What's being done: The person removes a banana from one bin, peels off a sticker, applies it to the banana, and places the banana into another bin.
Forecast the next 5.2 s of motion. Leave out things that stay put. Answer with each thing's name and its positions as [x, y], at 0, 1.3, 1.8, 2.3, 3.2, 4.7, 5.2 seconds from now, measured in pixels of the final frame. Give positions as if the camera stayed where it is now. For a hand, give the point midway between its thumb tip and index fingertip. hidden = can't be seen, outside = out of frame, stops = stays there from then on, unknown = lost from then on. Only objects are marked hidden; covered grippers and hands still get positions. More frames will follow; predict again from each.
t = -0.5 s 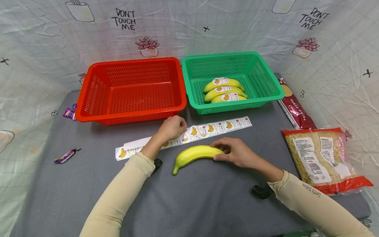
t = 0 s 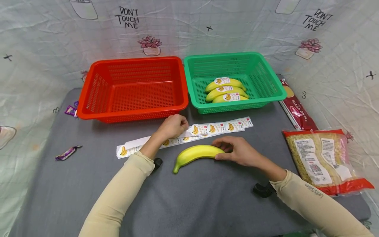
white banana label sticker: [199, 129] [201, 131] [201, 129] [202, 129] [200, 131] [199, 150] [199, 149]
left hand: [186, 127] [187, 129] [185, 130] [185, 131] [193, 129] [191, 147] [194, 153]
right hand: [213, 151] [198, 127] [199, 125] [202, 124] [199, 126] [207, 153] [207, 152]

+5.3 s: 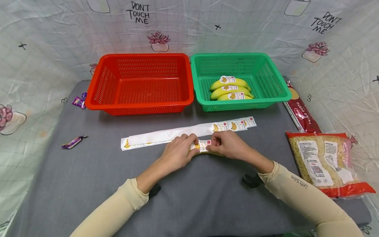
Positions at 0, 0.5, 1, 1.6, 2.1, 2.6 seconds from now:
yellow banana: [202, 149] [202, 148] [202, 148] [204, 141] [228, 79] [231, 79]
white banana label sticker: [203, 145] [202, 145] [202, 146] [205, 139] [229, 77] [232, 77]
left hand: [197, 148] [197, 148] [195, 149] [197, 139] [217, 78] [223, 77]
right hand: [210, 148] [203, 147] [208, 147] [219, 136] [288, 98] [286, 99]

